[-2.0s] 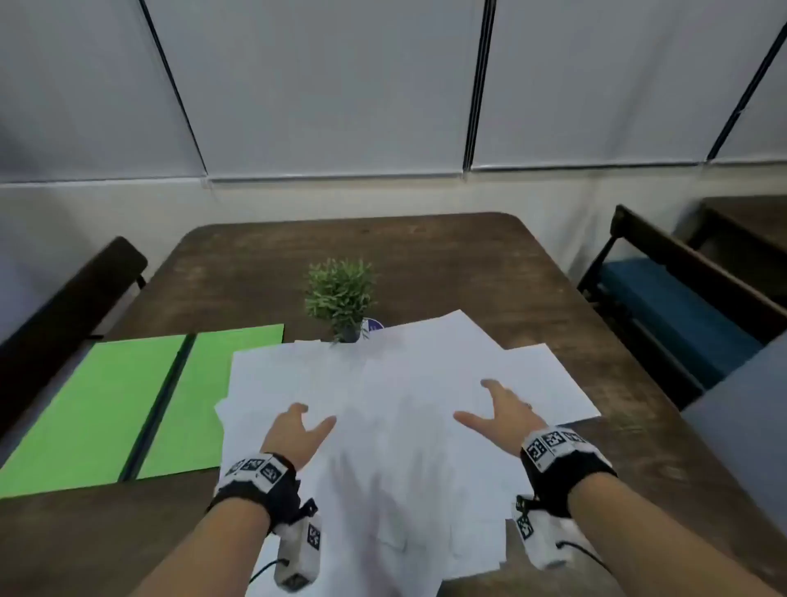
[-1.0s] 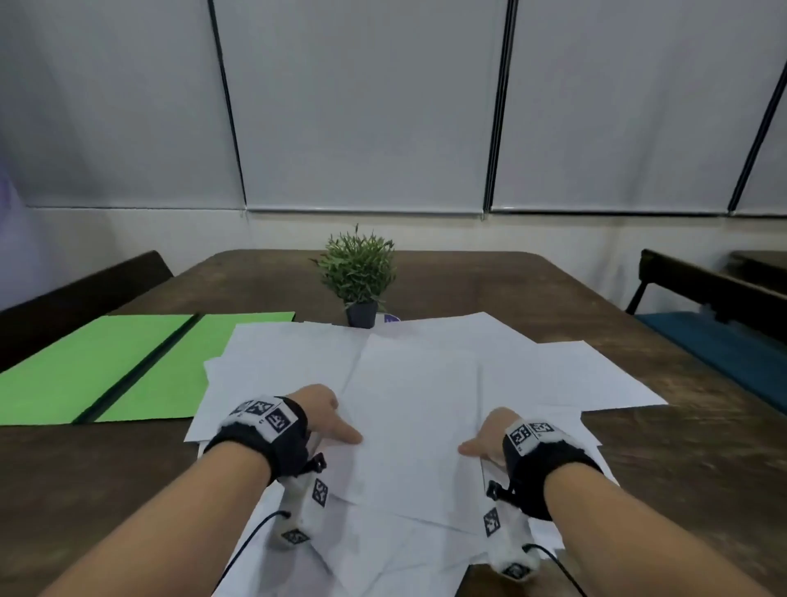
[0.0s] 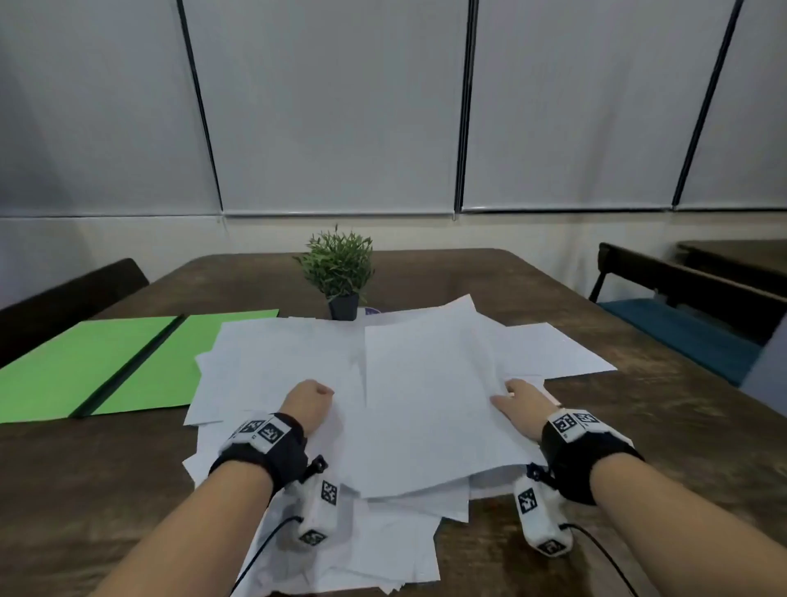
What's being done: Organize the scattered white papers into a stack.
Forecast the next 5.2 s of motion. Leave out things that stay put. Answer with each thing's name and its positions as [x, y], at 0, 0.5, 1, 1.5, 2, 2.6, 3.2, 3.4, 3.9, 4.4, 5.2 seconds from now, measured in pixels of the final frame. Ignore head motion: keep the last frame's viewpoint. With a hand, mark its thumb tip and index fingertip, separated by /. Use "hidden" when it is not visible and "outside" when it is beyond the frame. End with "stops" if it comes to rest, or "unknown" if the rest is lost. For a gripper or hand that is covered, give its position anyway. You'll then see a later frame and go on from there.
stack of white papers: [412, 404] [358, 418] [358, 414] [354, 415] [374, 413] [366, 406] [364, 401] [361, 398] [361, 398] [346, 407] [384, 414]
white paper sheet: hidden [450, 402] [438, 397] [468, 310] [394, 399] hidden hidden hidden hidden hidden hidden
few white paper sheets: hidden hidden hidden hidden hidden [454, 360] [476, 357] [487, 360] [491, 310] [426, 308] [394, 400]
left hand: [329, 390]/[326, 398] [297, 411]/[289, 403] [302, 403]/[283, 411] [289, 407]/[290, 400] [329, 407]/[294, 412] [318, 407]/[294, 399] [315, 395]/[302, 383] [314, 404]/[302, 378] [309, 403]/[299, 381] [299, 345]/[329, 370] [344, 385]/[320, 387]
right hand: [488, 395]/[495, 398] [464, 395]/[486, 389] [453, 398]/[467, 403] [531, 307]/[523, 301] [426, 380]/[435, 397] [447, 374]/[484, 369] [523, 339]/[523, 342] [547, 341]/[543, 353] [558, 266]/[554, 275] [470, 210]/[478, 235] [418, 375]/[442, 355]

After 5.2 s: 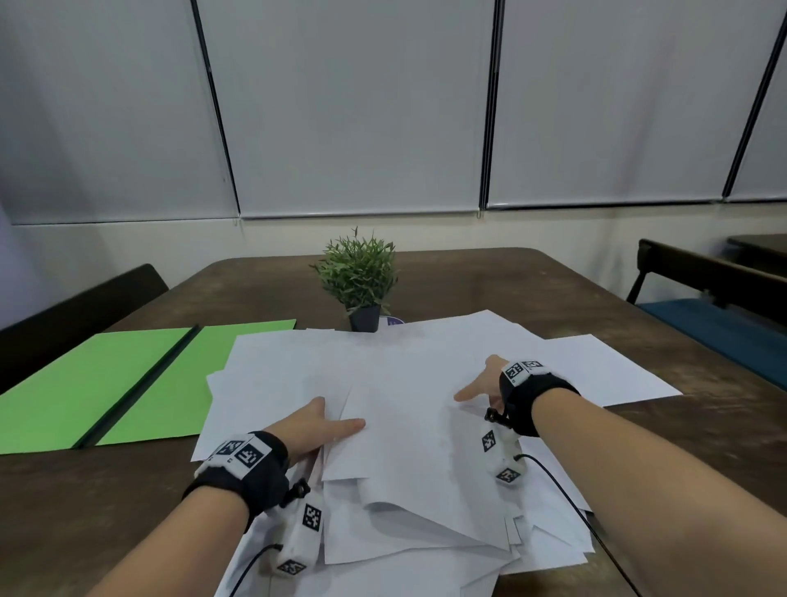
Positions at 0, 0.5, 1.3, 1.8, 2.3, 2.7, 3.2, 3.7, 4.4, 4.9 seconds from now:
stack of white papers: [412, 443] [405, 441] [407, 448] [406, 449] [406, 445] [407, 444] [408, 447] [408, 438] [433, 267] [436, 314]
few white paper sheets: hidden hidden [504, 407] [508, 409] [525, 399] [530, 372] [539, 228] [421, 426] hidden hidden
left hand: [368, 419]/[341, 416] [367, 439]/[342, 428] [363, 449]/[336, 424] [363, 448]/[334, 422] [362, 449]/[336, 424] [355, 435]/[336, 425] [343, 404]/[329, 405] [360, 385]/[358, 421] [369, 275]/[367, 265] [381, 298]/[360, 264]
right hand: [451, 402]/[476, 376] [455, 377]/[470, 372] [512, 438]/[552, 419] [523, 429]/[566, 412] [556, 421]/[605, 386] [582, 360]/[585, 355] [613, 211]/[609, 205] [469, 392]/[474, 384] [500, 273]/[502, 249] [487, 308]/[500, 281]

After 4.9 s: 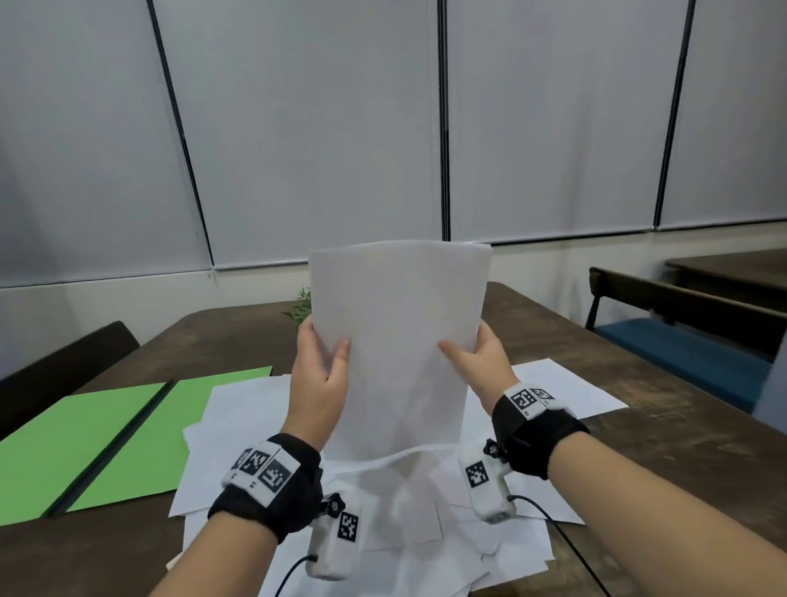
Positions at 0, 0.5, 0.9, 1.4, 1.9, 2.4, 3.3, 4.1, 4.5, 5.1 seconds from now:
stack of white papers: [396, 351] [389, 365] [376, 454] [376, 469] [377, 468] [377, 466] [366, 472] [370, 470] stops
white paper sheet: hidden hidden hidden [478, 432] [482, 432] [502, 372] [383, 427] hidden hidden hidden
white paper sheet: hidden hidden hidden hidden hidden hidden hidden hidden [442, 382] [481, 362]
left hand: [345, 341]/[325, 312] [342, 389]/[334, 392] [319, 465]/[314, 457] [318, 482]/[305, 473] [320, 481]/[305, 472] [320, 481]/[303, 470] [341, 437]/[323, 473] [317, 453]/[299, 465] [318, 460]/[300, 470] [323, 477]/[305, 482]
right hand: [441, 343]/[450, 317] [433, 370]/[442, 359] [454, 405]/[476, 402] [501, 450]/[531, 448] [526, 450]/[548, 439] [543, 379]/[554, 365] [408, 435]/[420, 429] [422, 399]/[435, 408] [424, 409]/[444, 409] [501, 386]/[492, 364]

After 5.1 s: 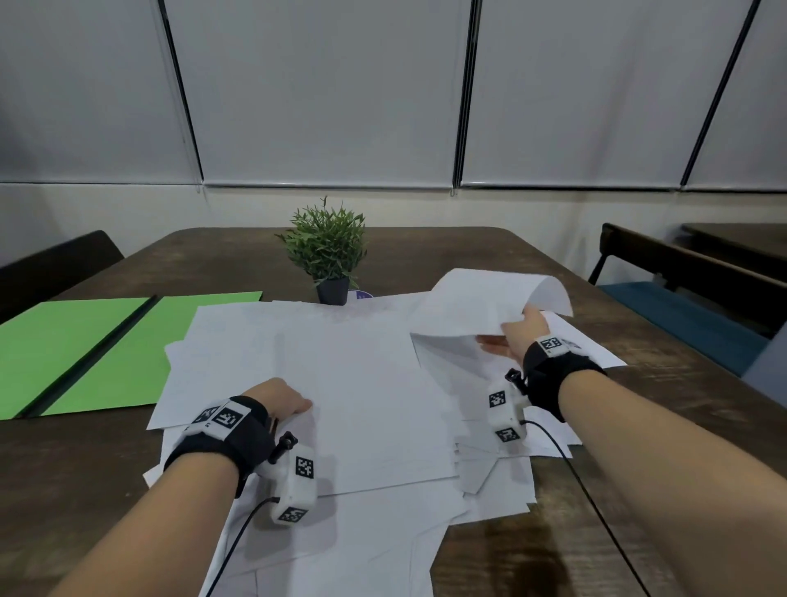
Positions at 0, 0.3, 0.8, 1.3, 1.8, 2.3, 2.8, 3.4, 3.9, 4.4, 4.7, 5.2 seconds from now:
stack of white papers: [363, 400] [365, 404] [363, 401] [381, 395] [382, 396] [382, 396] [375, 397] [375, 396] [362, 408] [377, 395] stops
white paper sheet: [486, 305] [425, 301] [388, 403] hidden hidden hidden hidden hidden hidden hidden hidden hidden
white paper sheet: hidden hidden hidden hidden [497, 368] [495, 362] [509, 305] [519, 188] [406, 356] hidden hidden hidden
few white paper sheets: hidden hidden hidden hidden hidden hidden hidden hidden hidden hidden [469, 363] [448, 331]
left hand: [310, 405]/[292, 407] [301, 386]/[286, 403] [316, 398]/[293, 403] [330, 376]/[300, 376] [331, 385]/[303, 387] [330, 385]/[304, 387] [327, 376]/[304, 385] [305, 385]/[301, 379] [318, 329]/[327, 382] [320, 384]/[292, 378] [318, 390]/[296, 378] [317, 384]/[290, 378]
right hand: [504, 332]/[497, 309] [478, 316]/[472, 298] [433, 376]/[448, 390] [538, 343]/[556, 351] [502, 366]/[537, 370] [513, 370]/[534, 370] [578, 283]/[575, 282] [635, 111]/[626, 124] [470, 268]/[466, 268] [464, 358]/[493, 357] [466, 379]/[493, 372] [473, 352]/[492, 348]

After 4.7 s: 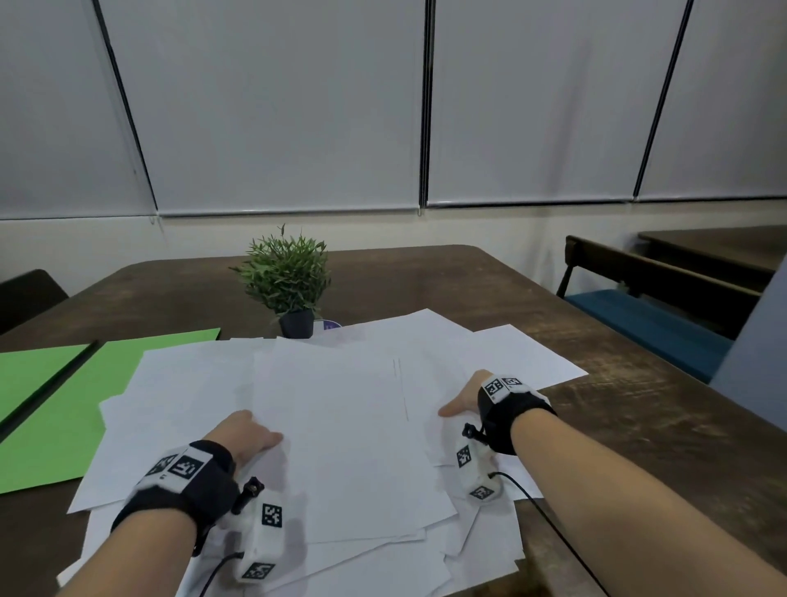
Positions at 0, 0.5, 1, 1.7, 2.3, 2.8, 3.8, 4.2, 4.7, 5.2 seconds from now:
stack of white papers: [347, 437] [343, 437] [334, 439] [341, 438] [326, 461] [345, 452] [343, 303] [350, 331] [331, 325] [402, 359]
few white paper sheets: [443, 394] [419, 361] [436, 270] [426, 178] [373, 381] [384, 347] hidden hidden hidden hidden
left hand: [278, 441]/[254, 427] [277, 433]/[247, 428] [273, 440]/[247, 434] [254, 391]/[247, 421] [205, 371]/[269, 406] [286, 452]/[262, 446] [283, 320]/[276, 293] [293, 320]/[259, 286] [282, 353]/[260, 337] [362, 379]/[362, 361]
right hand: [441, 413]/[468, 402] [445, 384]/[466, 376] [492, 274]/[494, 263] [510, 165]/[522, 154] [456, 362]/[461, 354] [436, 358]/[443, 355] [404, 319]/[407, 295] [396, 334]/[410, 304] [373, 348]/[384, 332] [458, 350]/[473, 344]

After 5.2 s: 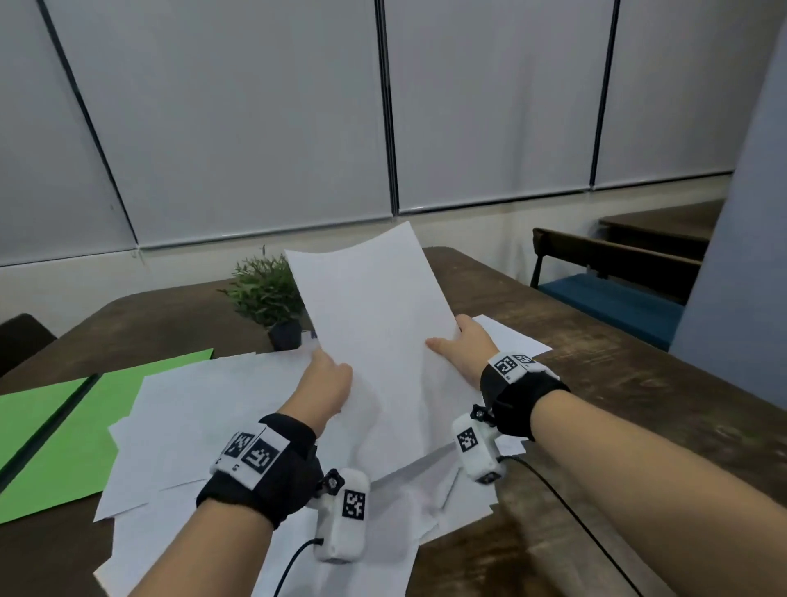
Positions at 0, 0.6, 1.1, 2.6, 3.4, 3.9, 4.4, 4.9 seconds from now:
stack of white papers: [381, 351] [652, 442] [588, 396] stops
loose white paper sheets: hidden [388, 416] [388, 416] [333, 396] [320, 416] [239, 451] [226, 453] [241, 442]
left hand: [347, 371]/[346, 356] [641, 483]/[623, 470] [420, 365]/[400, 372] [325, 428]/[280, 420] [274, 400]/[252, 391] [165, 456]/[144, 467] [178, 450]/[162, 456] [196, 449]/[188, 454]
right hand: [429, 338]/[443, 332] [703, 437]/[723, 409] [502, 343]/[530, 332] [392, 422]/[409, 373] [386, 365]/[411, 349] [325, 436]/[368, 397] [324, 428]/[365, 420] [349, 411]/[373, 395]

